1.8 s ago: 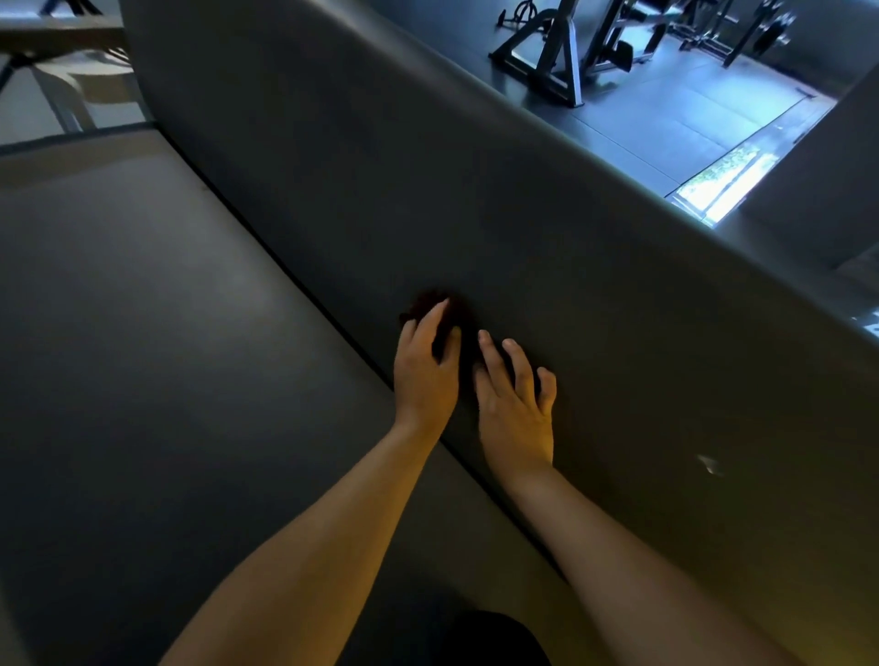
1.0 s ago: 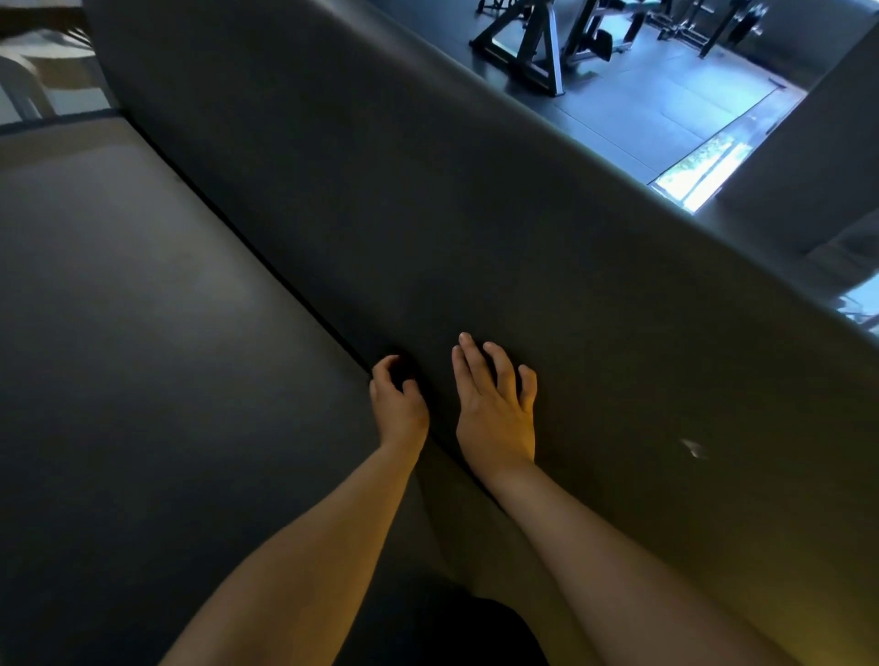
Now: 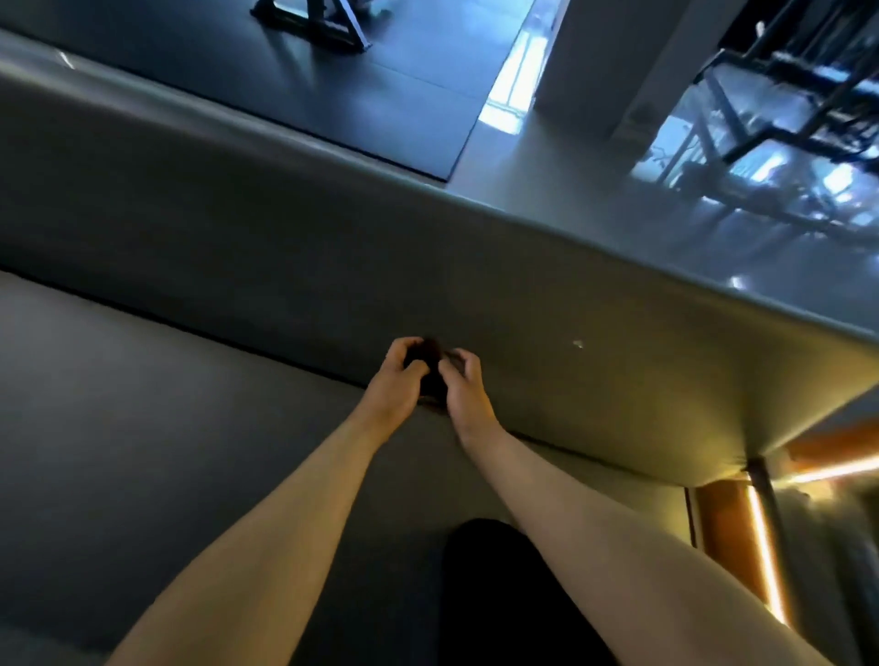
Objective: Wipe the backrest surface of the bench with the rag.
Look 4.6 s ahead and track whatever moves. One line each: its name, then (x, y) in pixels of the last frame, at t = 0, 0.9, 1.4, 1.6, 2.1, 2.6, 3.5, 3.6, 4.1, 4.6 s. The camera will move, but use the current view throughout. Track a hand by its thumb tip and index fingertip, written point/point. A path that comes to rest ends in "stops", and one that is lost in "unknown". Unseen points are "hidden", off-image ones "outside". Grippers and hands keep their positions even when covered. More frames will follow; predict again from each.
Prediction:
dark brown rag: (430, 368) (563, 346) (568, 330) (616, 362) (571, 339) (554, 327) (548, 329) (535, 328) (560, 339) (579, 349)
left hand: (421, 359)/(428, 343) (552, 329)/(566, 310) (531, 299)/(579, 279) (534, 311)/(581, 282) (531, 310)/(579, 284) (527, 309)/(577, 282) (527, 313)/(575, 285) (529, 314)/(572, 287) (520, 312)/(572, 286) (518, 310)/(573, 287)
right hand: (441, 360)/(444, 354) (564, 352)/(580, 342) (568, 332)/(594, 333) (611, 360)/(630, 364) (564, 348)/(588, 339) (552, 334)/(572, 324) (555, 335)/(562, 335) (533, 329)/(539, 326) (564, 340)/(568, 345) (591, 355)/(589, 364)

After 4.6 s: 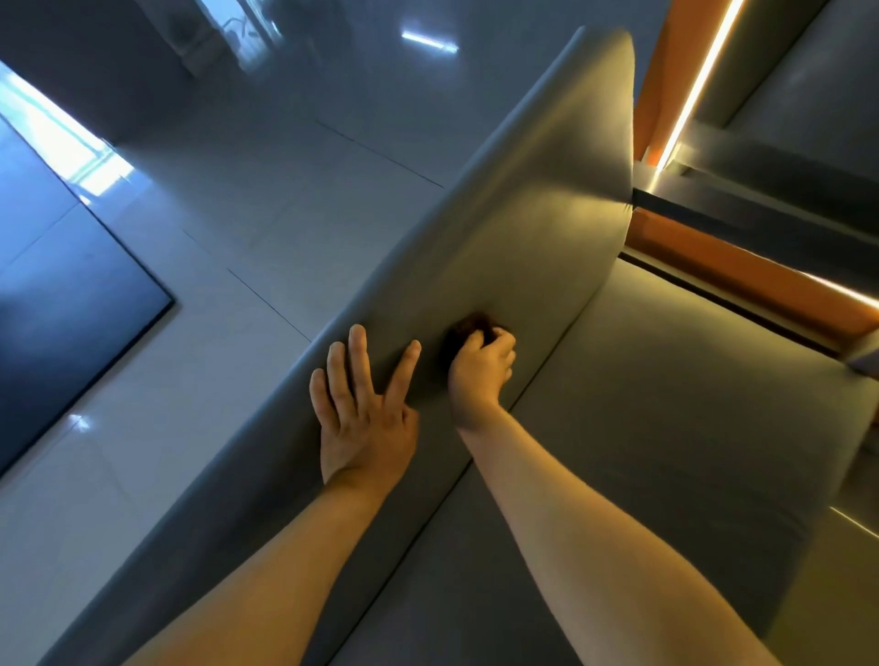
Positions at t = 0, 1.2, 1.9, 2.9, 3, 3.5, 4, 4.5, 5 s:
dark brown rag: (467, 338) (462, 317) (423, 331) (484, 353) (490, 361) (506, 362) (524, 321) (454, 215) (520, 272)
left hand: (401, 407)/(403, 339) (394, 400)/(383, 335) (389, 400)/(371, 339) (426, 405)/(434, 346) (442, 398)/(449, 340) (468, 406)/(474, 343) (444, 307)/(433, 245) (460, 295)/(419, 246) (454, 292)/(434, 236)
right hand: (481, 332)/(486, 332) (470, 313)/(477, 310) (429, 347)/(434, 328) (488, 368)/(491, 344) (499, 369)/(502, 345) (513, 357)/(519, 345) (534, 308)/(544, 302) (451, 234)/(455, 204) (517, 273)/(521, 250)

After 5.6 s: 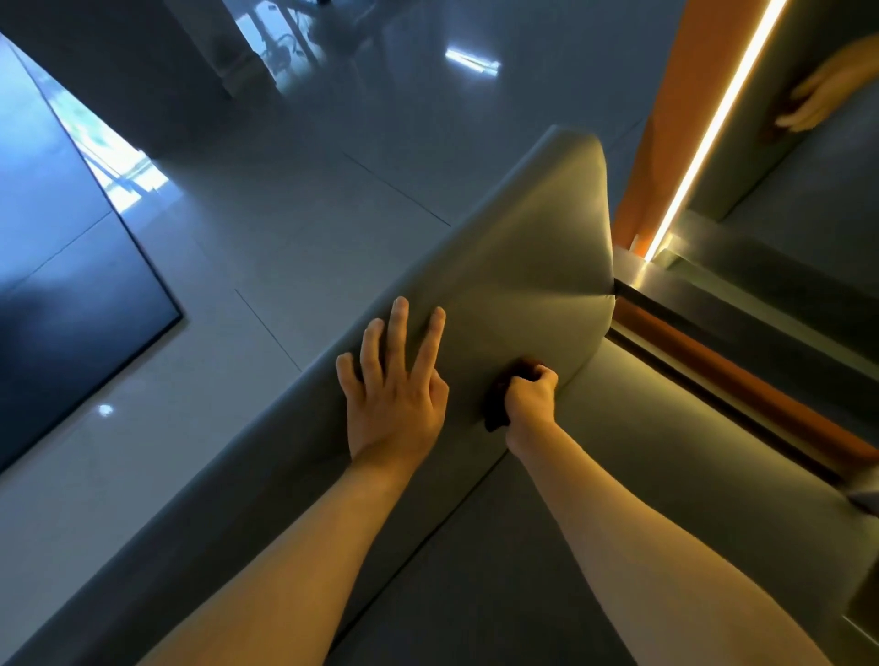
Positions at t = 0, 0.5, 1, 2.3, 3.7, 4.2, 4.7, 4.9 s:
dark brown rag: (508, 387) (471, 291) (488, 282) (596, 241) (547, 380) (458, 443) outside outside
left hand: (430, 373)/(427, 313) (434, 361)/(412, 301) (463, 304)/(456, 255) (524, 362)/(543, 302) (508, 445)/(524, 396) (466, 497)/(439, 451) outside outside
right hand: (515, 384)/(530, 362) (475, 300)/(481, 273) (484, 296)/(480, 271) (599, 245)/(611, 223) (557, 377)/(569, 364) (462, 440)/(469, 405) outside outside

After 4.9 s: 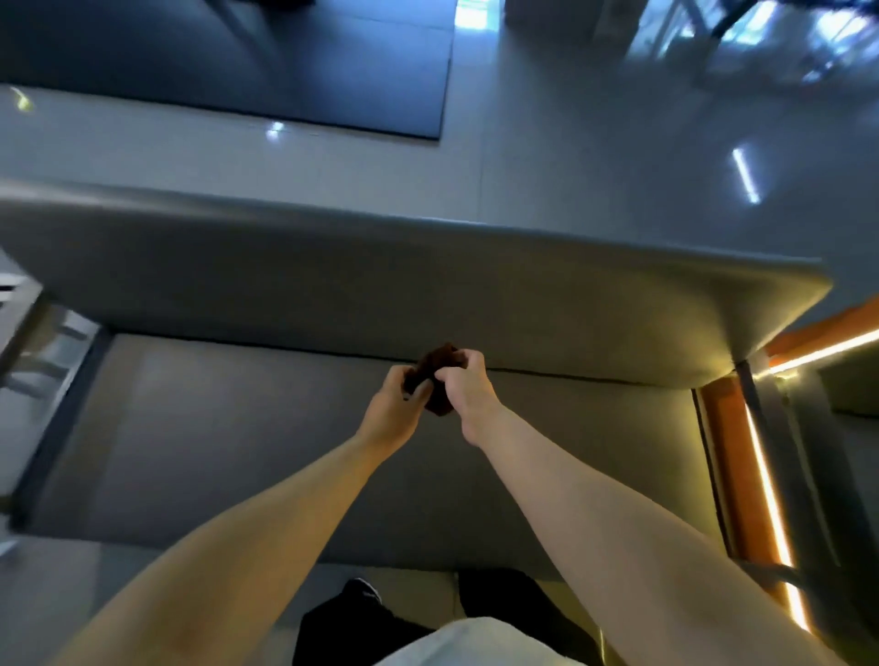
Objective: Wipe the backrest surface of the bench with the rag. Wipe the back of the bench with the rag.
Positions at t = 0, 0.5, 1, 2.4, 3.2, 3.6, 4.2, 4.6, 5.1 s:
dark brown rag: (435, 375) (118, 426) outside outside outside outside outside outside (223, 3)
left hand: (428, 380)/(422, 377) (96, 431)/(97, 429) outside outside outside outside outside outside outside/(236, 1)
right hand: (446, 375)/(455, 355) (122, 426)/(151, 393) outside outside outside outside outside outside (222, 1)/(227, 2)

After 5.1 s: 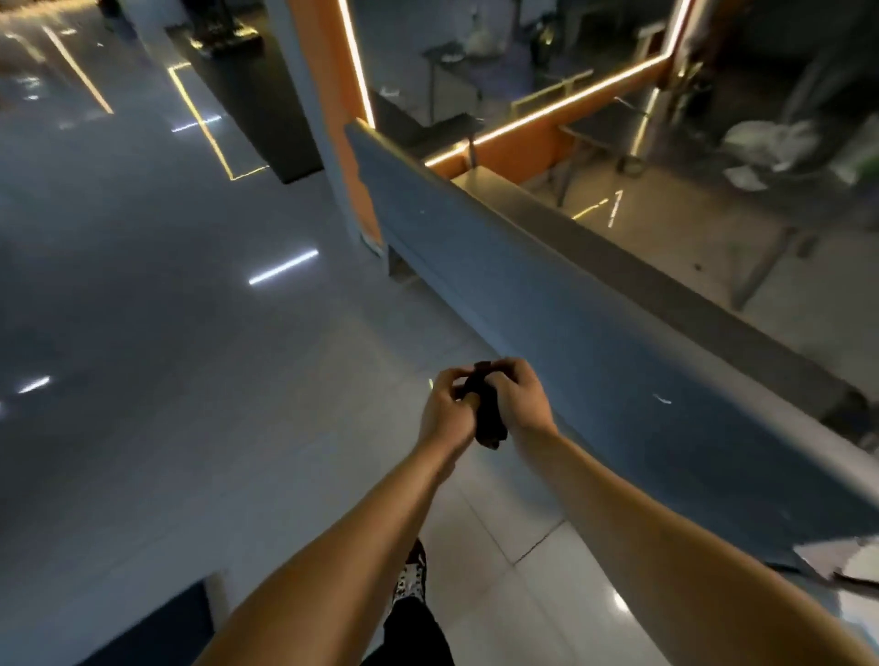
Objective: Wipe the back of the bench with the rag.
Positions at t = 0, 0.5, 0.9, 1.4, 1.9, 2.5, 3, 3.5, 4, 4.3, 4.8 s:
dark brown rag: (483, 401) (562, 386) (621, 436) (646, 389) (672, 419) (676, 420) (656, 400) (664, 411) (695, 428) (641, 388) (678, 417)
left hand: (473, 393)/(475, 373) (565, 377)/(573, 361) (616, 437)/(627, 424) (647, 400)/(649, 375) (668, 423)/(683, 421) (673, 415)/(685, 404) (655, 393)/(653, 379) (663, 398)/(663, 390) (694, 425)/(705, 415) (636, 380)/(642, 370) (673, 413)/(685, 400)
right hand: (492, 378)/(489, 368) (580, 382)/(579, 374) (653, 447)/(651, 441) (682, 426)/(684, 425) (680, 420)/(696, 414) (696, 421)/(699, 416) (694, 425)/(698, 418) (697, 434)/(694, 422) (713, 439)/(710, 430) (680, 413)/(676, 405) (693, 426)/(696, 416)

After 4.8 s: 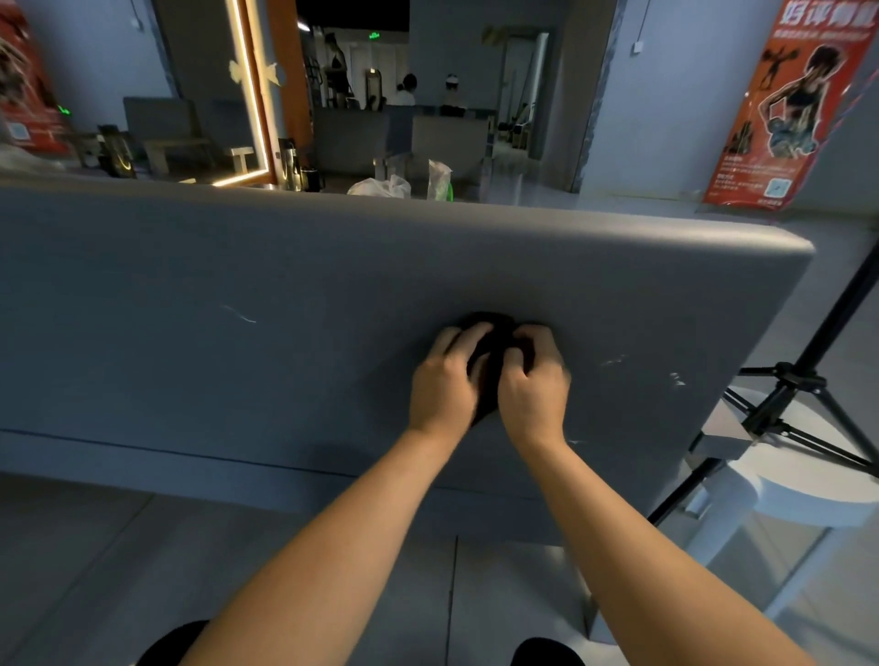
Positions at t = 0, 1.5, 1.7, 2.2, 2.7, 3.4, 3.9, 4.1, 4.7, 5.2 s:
dark brown rag: (493, 354) (455, 377) (455, 390) (447, 359) (438, 347) (498, 335) (440, 328) (417, 337) (460, 324) (456, 322)
left hand: (484, 351)/(484, 324) (445, 406)/(427, 347) (443, 414)/(422, 351) (430, 372)/(407, 317) (426, 372)/(399, 313) (426, 363)/(391, 315) (422, 352)/(388, 306) (413, 353)/(386, 310) (417, 351)/(389, 305) (434, 381)/(404, 322)
right hand: (517, 352)/(511, 335) (466, 398)/(462, 376) (468, 413)/(462, 385) (464, 377)/(462, 342) (456, 357)/(459, 341) (507, 350)/(514, 334) (436, 337)/(433, 326) (417, 358)/(409, 338) (464, 333)/(468, 326) (474, 342)/(473, 320)

